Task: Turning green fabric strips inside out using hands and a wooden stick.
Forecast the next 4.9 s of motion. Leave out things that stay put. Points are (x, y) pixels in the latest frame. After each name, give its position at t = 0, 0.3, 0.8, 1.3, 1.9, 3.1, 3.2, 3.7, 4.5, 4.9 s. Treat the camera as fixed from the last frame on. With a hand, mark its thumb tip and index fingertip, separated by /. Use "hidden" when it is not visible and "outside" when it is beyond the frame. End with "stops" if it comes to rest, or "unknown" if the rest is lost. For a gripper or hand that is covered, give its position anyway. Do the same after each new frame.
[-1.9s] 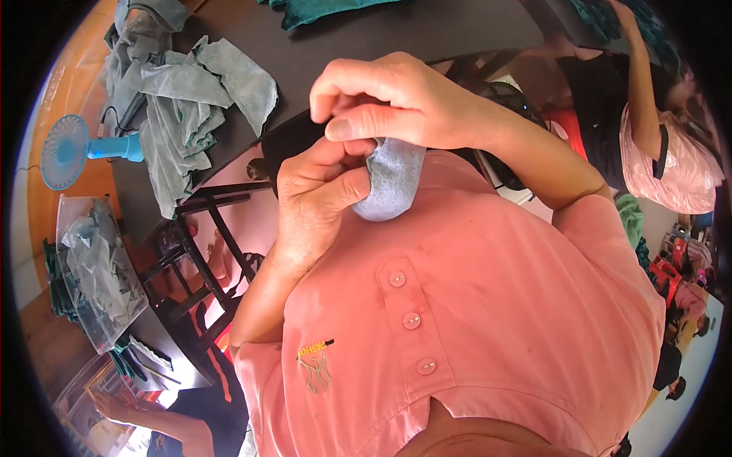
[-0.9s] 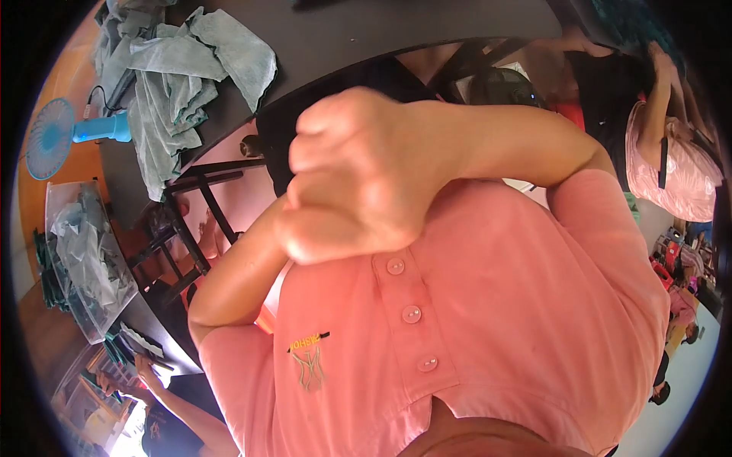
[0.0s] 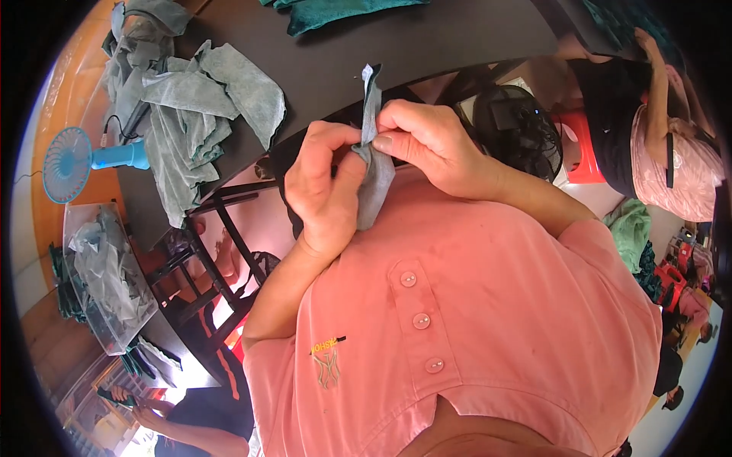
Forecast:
green velvet fabric strip with grey backing: (373, 154) (370, 124) (367, 156) (381, 131) (390, 119) (386, 118) (383, 120) (382, 118) (382, 130) (390, 140)
left hand: (354, 157)/(355, 135) (355, 142)/(357, 129) (353, 151)/(357, 143) (364, 137)/(369, 119) (373, 127)/(386, 106) (377, 122)/(386, 104) (375, 118)/(385, 103) (379, 114)/(379, 98) (379, 122)/(382, 112) (385, 135)/(389, 117)
right hand: (376, 149)/(384, 140) (374, 149)/(386, 138) (382, 146)/(381, 140) (393, 134)/(394, 130) (412, 130)/(414, 125) (404, 127)/(416, 118) (402, 134)/(412, 125) (394, 130)/(411, 119) (405, 140)/(404, 127) (411, 121)/(415, 113)

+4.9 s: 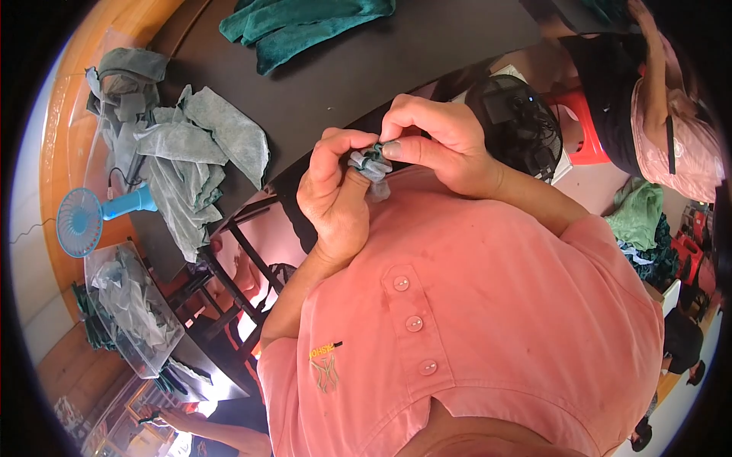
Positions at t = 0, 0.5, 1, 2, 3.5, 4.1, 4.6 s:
green velvet fabric strip with grey backing: (372, 167) (379, 179) (350, 150) (383, 147) (289, 144) (302, 139) (308, 143)
left hand: (368, 160)/(368, 144) (380, 170)/(386, 155) (348, 145)/(351, 135) (373, 137)/(370, 132) (264, 158)/(305, 200) (287, 153)/(338, 195) (301, 155)/(346, 162)
right hand: (388, 147)/(391, 139) (397, 157)/(405, 132) (378, 147)/(362, 139) (387, 111)/(384, 110) (388, 429)/(373, 406) (346, 129)/(330, 120) (341, 141)/(338, 132)

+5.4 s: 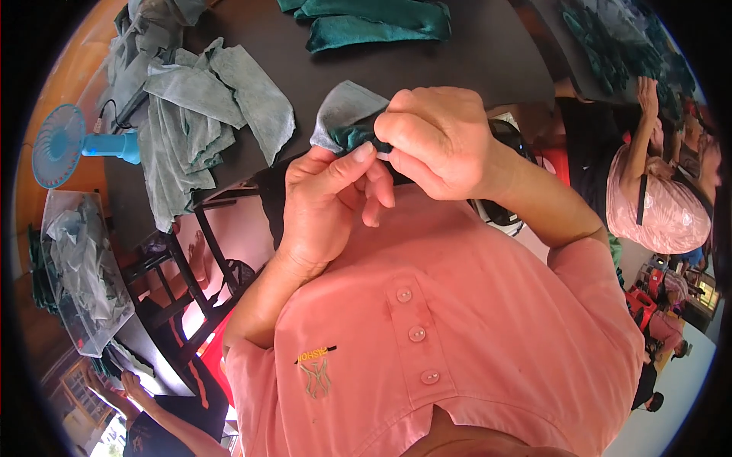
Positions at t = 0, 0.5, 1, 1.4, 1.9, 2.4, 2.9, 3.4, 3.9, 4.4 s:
green velvet fabric strip with grey backing: (350, 126) (368, 141) (388, 180) (389, 176) (393, 182) (433, 164) (456, 163) (417, 124) (433, 105) (424, 100)
left hand: (365, 145)/(377, 156) (388, 174)/(391, 174) (374, 184)/(370, 229) (387, 189)/(367, 231) (388, 189)/(380, 228) (435, 176)/(419, 174) (448, 163)/(447, 175) (393, 130)/(397, 137) (413, 126)/(405, 115) (413, 128)/(415, 122)
right hand: (396, 142)/(395, 134) (427, 167)/(433, 160) (397, 186)/(407, 207) (408, 192)/(403, 185) (427, 189)/(435, 164) (462, 160)/(455, 157) (469, 141)/(457, 132) (466, 123)/(462, 113) (440, 130)/(450, 115) (442, 129)/(446, 125)

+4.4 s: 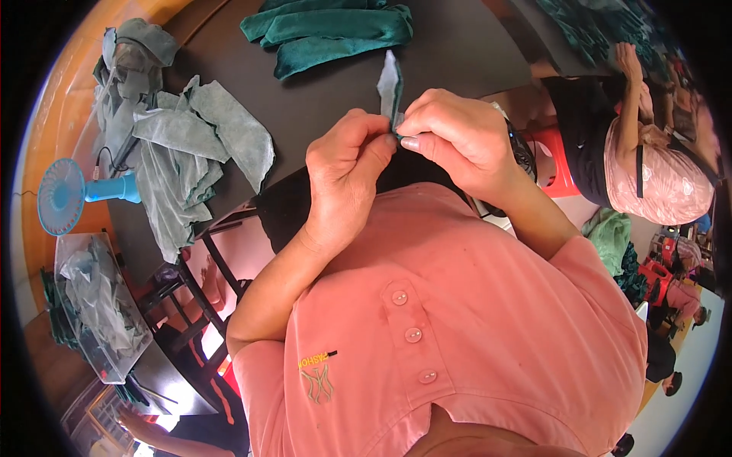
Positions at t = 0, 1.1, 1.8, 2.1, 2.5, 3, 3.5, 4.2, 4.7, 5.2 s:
green velvet fabric strip with grey backing: (393, 112) (386, 110) (364, 87) (386, 99) (378, 101) (375, 94) (374, 103) (393, 101) (400, 105) (388, 102)
left hand: (389, 140)/(390, 134) (380, 111)/(375, 108) (354, 104)/(352, 104) (375, 111)/(380, 99) (372, 119)/(374, 113) (363, 110)/(362, 105) (361, 117)/(357, 108) (363, 127)/(367, 119) (378, 126)/(378, 123) (359, 132)/(369, 124)
right hand: (415, 138)/(416, 134) (403, 125)/(402, 121) (388, 117)/(392, 115) (401, 107)/(400, 103) (400, 120)/(399, 118) (387, 124)/(393, 116) (393, 104)/(398, 117) (413, 94)/(411, 106) (419, 99)/(418, 110) (398, 116)/(402, 121)

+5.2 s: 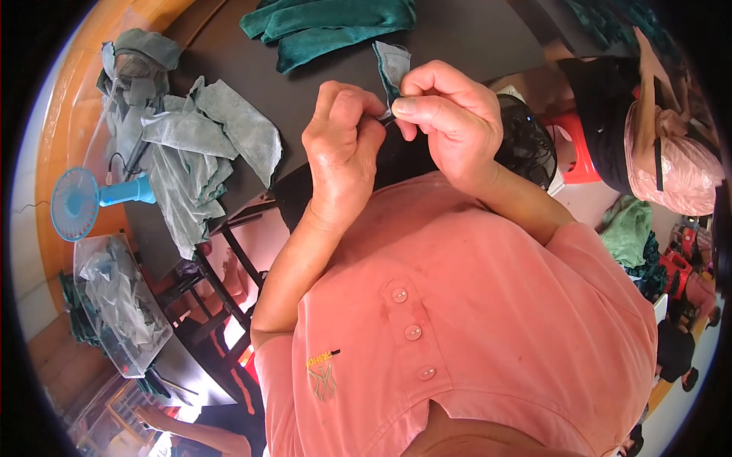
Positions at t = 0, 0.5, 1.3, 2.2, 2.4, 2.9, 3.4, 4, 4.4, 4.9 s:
green velvet fabric strip with grey backing: (392, 89) (363, 80) (368, 113) (376, 115) (383, 130) (379, 120) (385, 125) (383, 119) (397, 126) (405, 144)
left hand: (366, 121)/(375, 112) (346, 109)/(355, 82) (365, 117)/(362, 109) (363, 126)/(366, 116) (367, 131)/(368, 119) (371, 129)/(382, 110) (373, 130)/(375, 111) (368, 128)/(374, 112) (381, 136)/(390, 116) (393, 148)/(400, 135)
right hand: (402, 103)/(407, 108) (392, 62)/(395, 71) (391, 109)/(385, 106) (396, 121)/(397, 114) (403, 139)/(404, 132) (406, 131)/(404, 126) (415, 123)/(414, 124) (404, 123)/(400, 106) (420, 124)/(421, 115) (423, 150)/(425, 140)

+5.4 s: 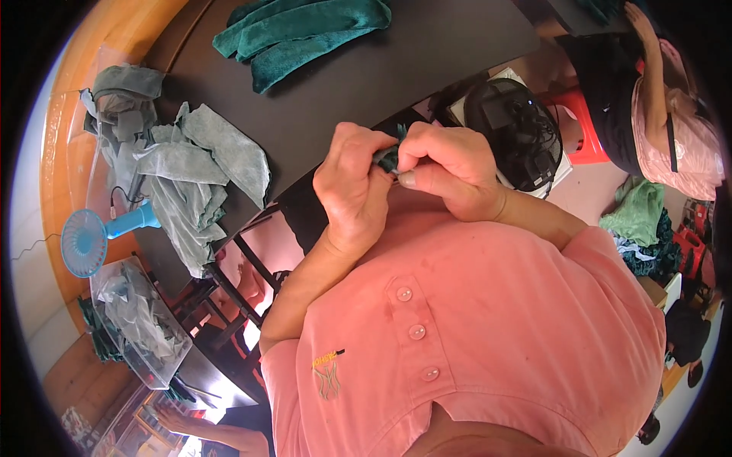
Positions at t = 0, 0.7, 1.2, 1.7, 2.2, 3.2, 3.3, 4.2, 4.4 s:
green velvet fabric strip with grey backing: (389, 158) (375, 158) (379, 169) (365, 179) (321, 159) (378, 159) (388, 176) (369, 209) (370, 209)
left hand: (384, 161)/(391, 143) (374, 158)/(373, 144) (375, 172)/(375, 156) (366, 172)/(369, 151) (319, 161)/(320, 142) (364, 140)/(366, 125) (369, 156)/(373, 139) (354, 194)/(383, 181) (355, 192)/(385, 181)
right hand: (410, 171)/(410, 164) (400, 145)/(401, 141) (401, 149)/(399, 150) (391, 157)/(408, 144) (354, 153)/(350, 136) (378, 106)/(376, 110) (386, 117)/(381, 120) (397, 169)/(386, 170) (400, 183)/(391, 172)

